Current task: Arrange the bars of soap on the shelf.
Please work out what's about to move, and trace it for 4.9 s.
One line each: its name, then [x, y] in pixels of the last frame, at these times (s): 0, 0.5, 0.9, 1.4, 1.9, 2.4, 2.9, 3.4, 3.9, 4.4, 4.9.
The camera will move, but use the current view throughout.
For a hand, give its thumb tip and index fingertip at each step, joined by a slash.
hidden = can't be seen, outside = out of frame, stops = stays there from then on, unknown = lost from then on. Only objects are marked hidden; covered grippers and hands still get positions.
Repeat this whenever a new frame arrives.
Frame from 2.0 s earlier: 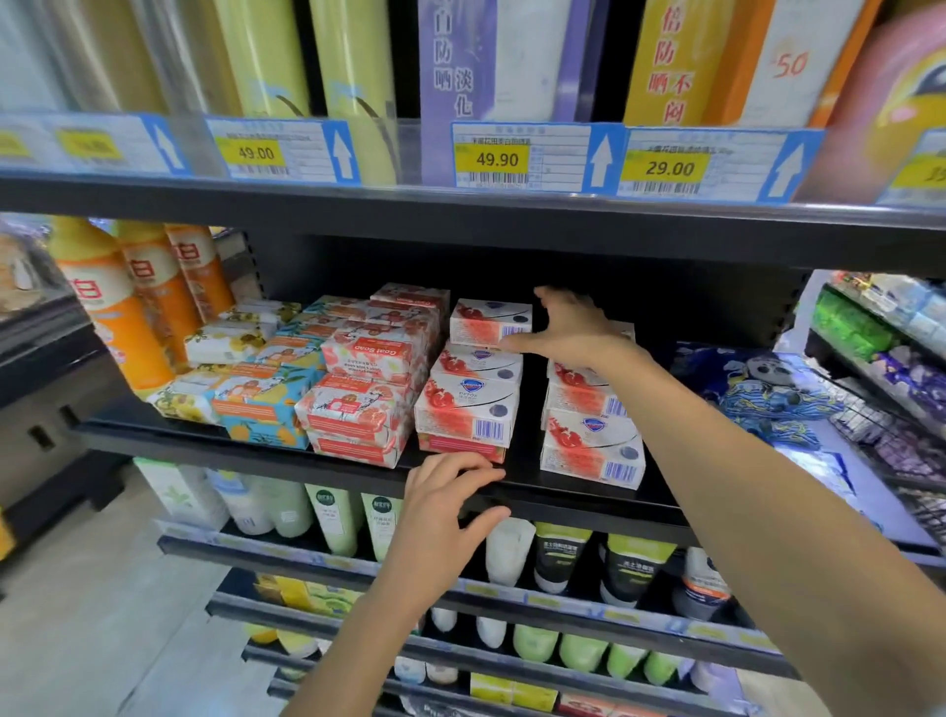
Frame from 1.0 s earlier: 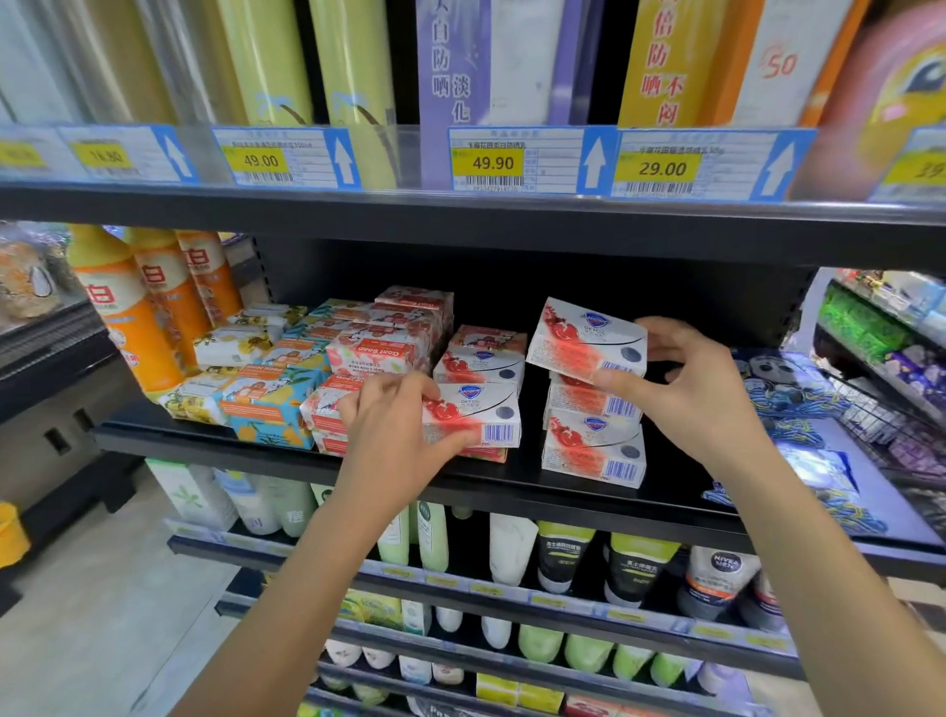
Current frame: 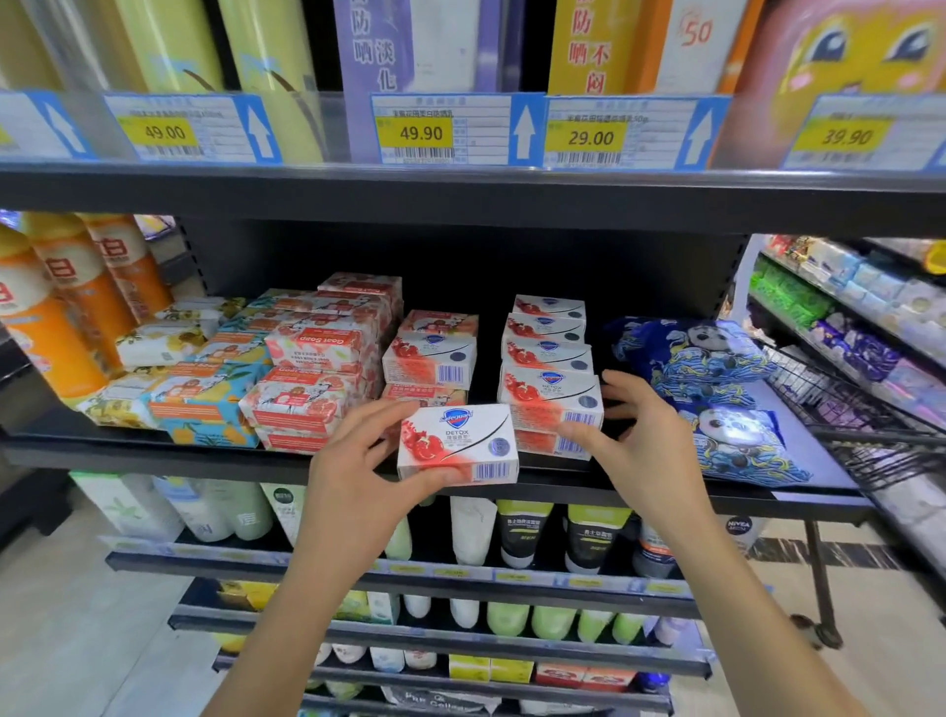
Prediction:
white and red soap box: [458, 442] [531, 411] [554, 295] stops
white and red soap box: [430, 358] [430, 358] [430, 358] [430, 358] [430, 342] [549, 316] stops
blue panda soap packet: [690, 352] [690, 352] [690, 352] [690, 352] [690, 352] [690, 352] [690, 352] [718, 354] [887, 418] outside [930, 683]
left hand: [460, 479]/[425, 404] [523, 456]/[484, 360] [487, 485]/[476, 454] [483, 481]/[476, 453] [482, 484]/[475, 451] [483, 481]/[475, 452] [481, 485]/[473, 453] [481, 485]/[476, 453] [577, 482]/[564, 447] [675, 527]/[631, 473] [683, 590]/[648, 527]
right hand: [562, 422]/[596, 373] [556, 445]/[574, 368] [559, 308]/[580, 294] [491, 323]/[504, 278] [447, 355]/[464, 309] [568, 337]/[576, 305] [623, 348]/[641, 296] [690, 385]/[705, 320] [690, 441]/[725, 351] [681, 574]/[719, 441] [718, 579]/[703, 537]

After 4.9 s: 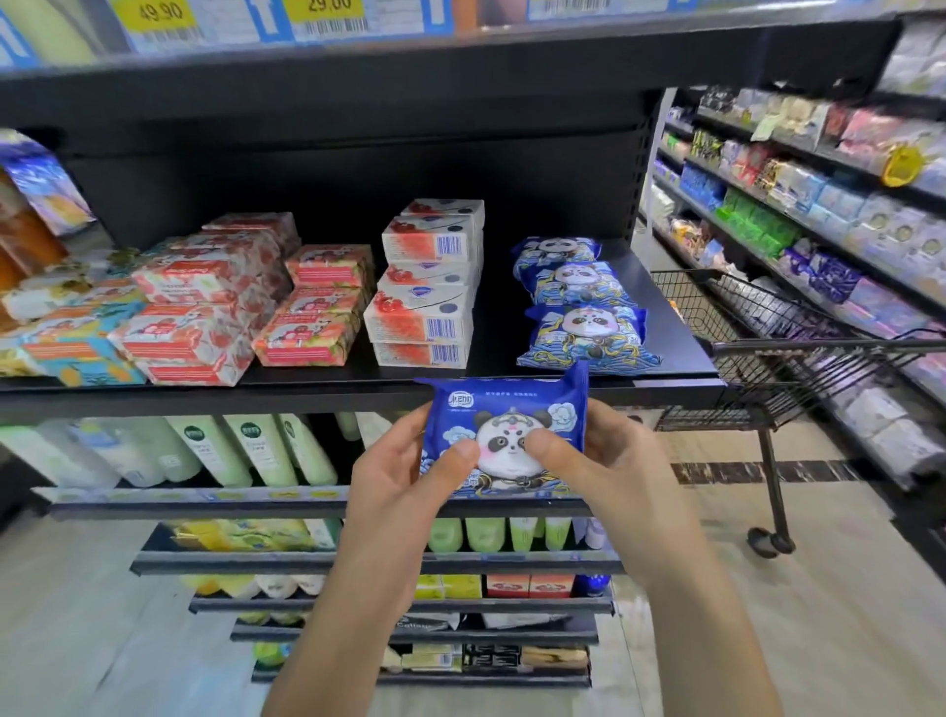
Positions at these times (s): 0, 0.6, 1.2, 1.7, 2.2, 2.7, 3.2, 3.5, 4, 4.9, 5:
blue panda soap packet: [506, 435] [485, 456] [460, 458] [492, 470] [491, 472] [484, 467] [498, 468] [508, 460] [507, 446] [523, 462] [521, 458]
left hand: [486, 452]/[472, 406] [453, 442]/[470, 420] [447, 445]/[448, 423] [479, 464]/[463, 409] [434, 420]/[433, 392] [467, 451]/[471, 424] [485, 463]/[475, 416] [481, 440]/[482, 417] [472, 437]/[484, 439] [489, 439]/[471, 398] [449, 416]/[475, 410]
right hand: [528, 443]/[526, 412] [514, 466]/[530, 419] [515, 470]/[519, 414] [527, 454]/[527, 420] [521, 475]/[542, 395] [517, 466]/[556, 376] [531, 453]/[529, 424] [537, 464]/[542, 423] [522, 477]/[542, 406] [551, 437]/[548, 417] [548, 456]/[559, 408]

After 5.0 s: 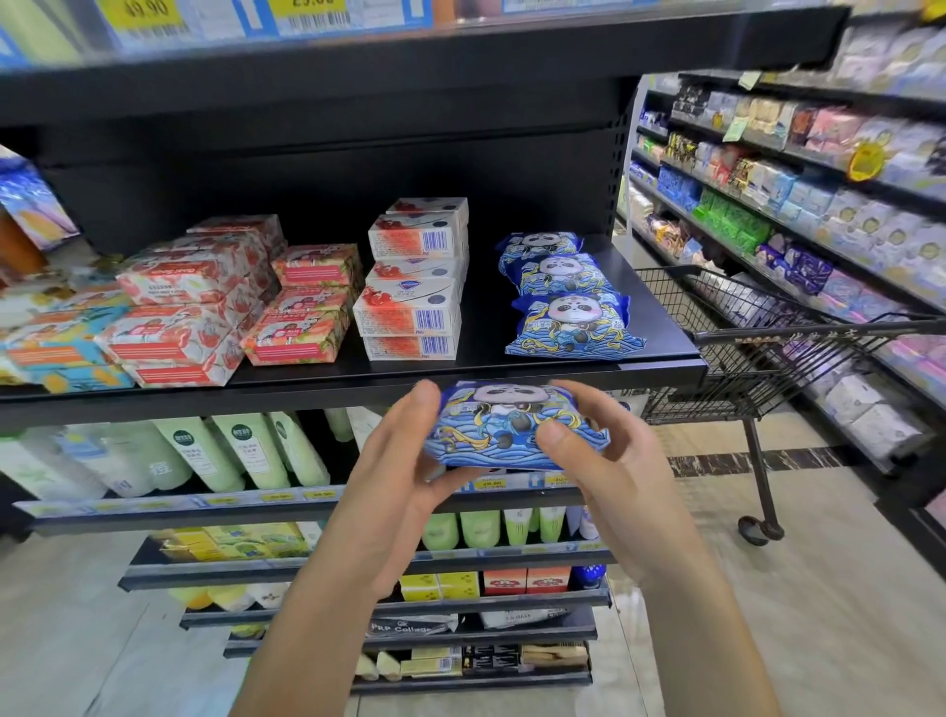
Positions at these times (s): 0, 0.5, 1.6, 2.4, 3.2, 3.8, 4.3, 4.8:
blue panda soap packet: [511, 424] [489, 423] [402, 251] stops
blue panda soap packet: [573, 324] [573, 324] [573, 324] [563, 320] [484, 384] [491, 405] [473, 405] [479, 416]
left hand: [441, 394]/[466, 393] [459, 433]/[462, 403] [429, 391]/[427, 358] [428, 386]/[427, 356] [456, 393]/[457, 365] [467, 402]/[451, 389] [460, 404]/[467, 402] [468, 427]/[442, 373]
right hand: [538, 430]/[547, 387] [501, 476]/[536, 353] [408, 275]/[448, 207] [553, 365]/[580, 288] [497, 423]/[538, 337] [523, 426]/[527, 386] [511, 415]/[513, 385] [513, 423]/[520, 382]

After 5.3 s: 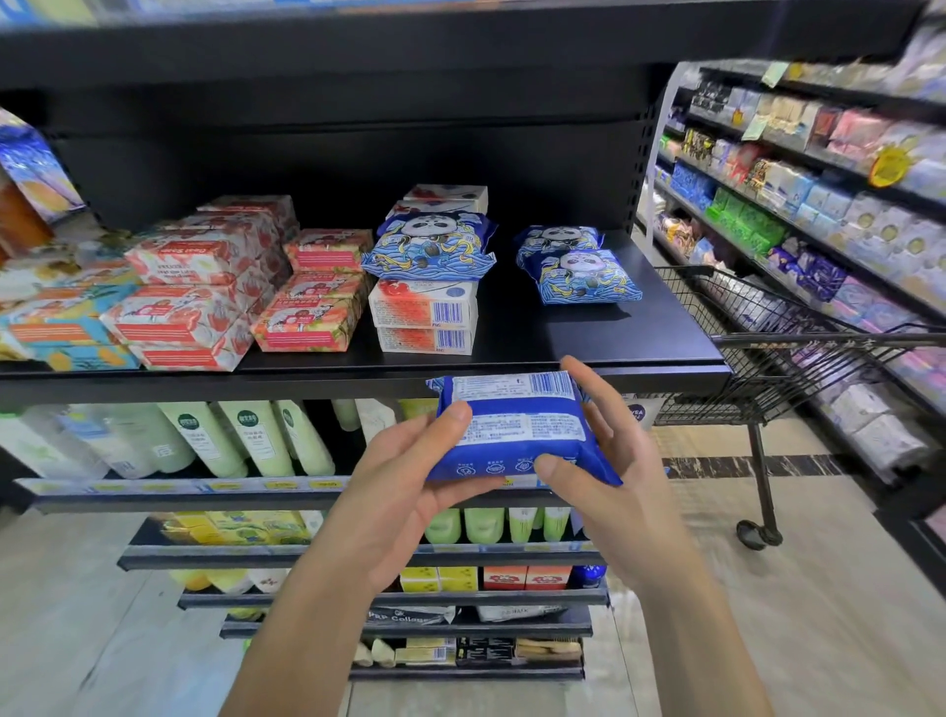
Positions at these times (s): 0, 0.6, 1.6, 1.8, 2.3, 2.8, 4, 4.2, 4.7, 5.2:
blue panda soap packet: [516, 426] [511, 436] [499, 432] [505, 438] [517, 444] [518, 432] [448, 168] [436, 171] [424, 181] [435, 186]
left hand: [463, 413]/[486, 416] [483, 445]/[482, 408] [477, 423]/[466, 424] [487, 430]/[475, 407] [495, 455]/[469, 382] [463, 426]/[482, 420] [415, 387]/[394, 355] stops
right hand: [533, 455]/[564, 365] [543, 428]/[535, 406] [515, 479]/[556, 391] [537, 452]/[554, 400] [548, 467]/[560, 402] [537, 479]/[579, 366] [441, 205]/[495, 160] [437, 195]/[475, 156] [455, 185]/[485, 142] [561, 310]/[586, 247]

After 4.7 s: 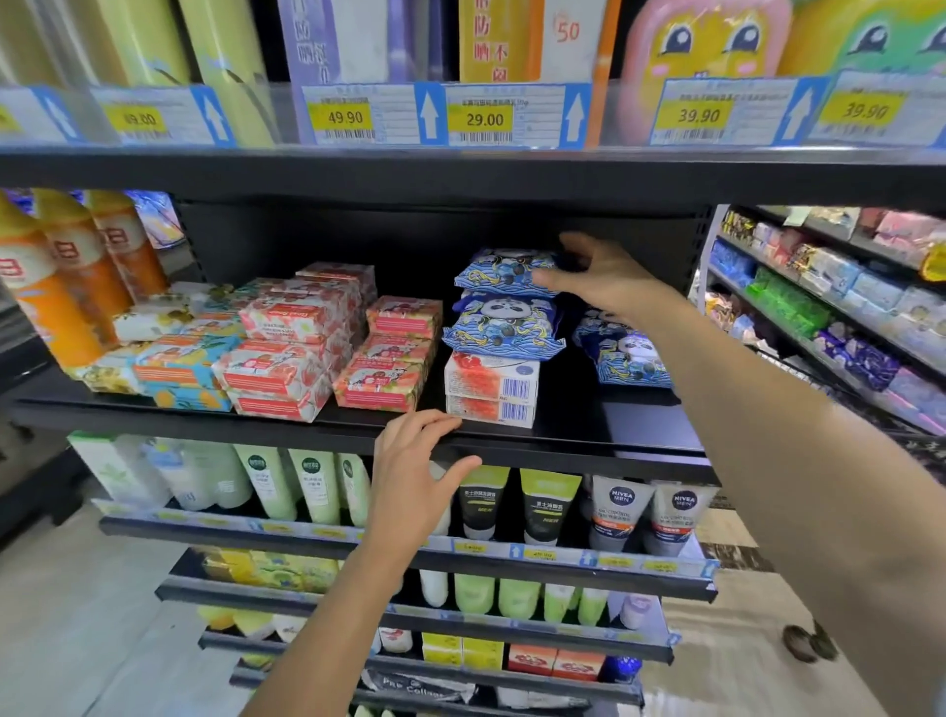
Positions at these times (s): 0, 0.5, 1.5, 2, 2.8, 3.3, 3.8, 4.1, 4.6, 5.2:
blue panda soap packet: [634, 359] [633, 356] [575, 482] [567, 507] [565, 527] [567, 530] [575, 530] [564, 529] [562, 529] [570, 516]
left hand: [478, 454]/[460, 421] [478, 456]/[460, 422] [557, 484]/[551, 462] [553, 511]/[537, 484] [532, 517]/[536, 509] [543, 535]/[529, 496] [533, 530]/[509, 474] [528, 516]/[540, 512] [550, 547]/[530, 495] [541, 507]/[534, 507]
right hand: [531, 274]/[557, 236] [619, 392]/[643, 333] [555, 526]/[597, 423] [592, 510]/[581, 483] [575, 567]/[597, 495] [586, 540]/[578, 516] [590, 553]/[606, 481] [586, 578]/[616, 475] [605, 533]/[591, 508] [597, 552]/[604, 499]

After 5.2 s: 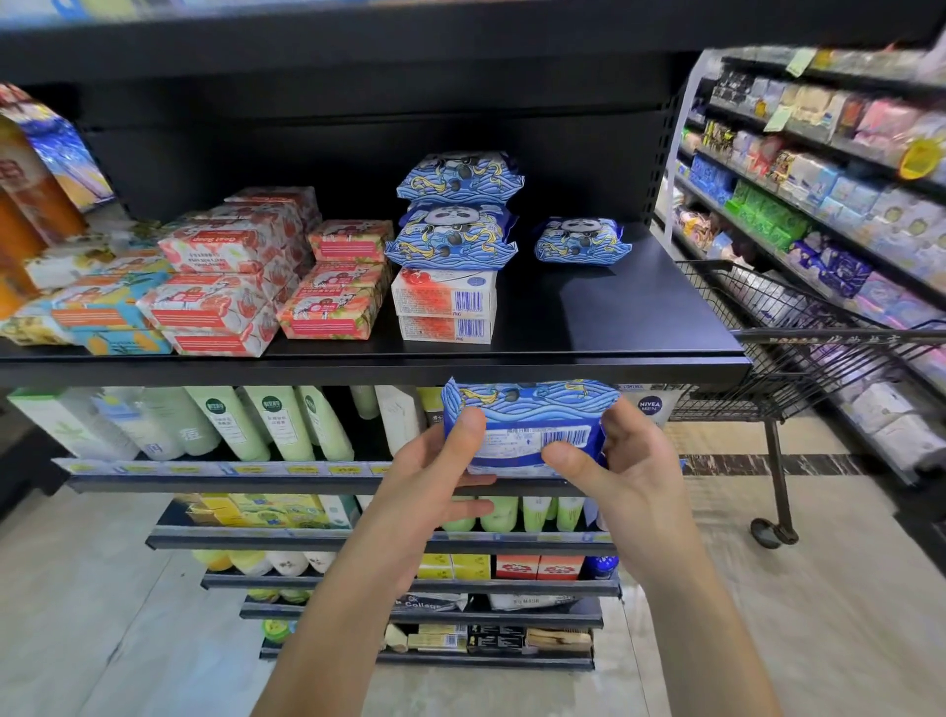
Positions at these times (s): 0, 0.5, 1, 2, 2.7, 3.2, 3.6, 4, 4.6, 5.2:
blue panda soap packet: [526, 423] [522, 418] [528, 422] [503, 345] [459, 190] stops
blue panda soap packet: [581, 241] [581, 241] [581, 241] [581, 241] [581, 241] [581, 241] [578, 222] [571, 226] [578, 266] [554, 381]
left hand: [484, 407]/[489, 416] [486, 423]/[490, 414] [498, 445]/[456, 372] [407, 334]/[449, 338] [462, 383]/[442, 344] [470, 376]/[447, 342] [468, 378]/[446, 346] [468, 380]/[447, 351] [467, 381]/[445, 349] [512, 378]/[519, 374]
right hand: [548, 449]/[556, 400] [544, 434]/[550, 392] [544, 436]/[555, 387] [507, 397]/[551, 294] [451, 210]/[503, 147] [475, 208]/[522, 150] [567, 242]/[618, 207] [563, 261]/[608, 210] [581, 310]/[610, 279] [553, 440]/[572, 348]

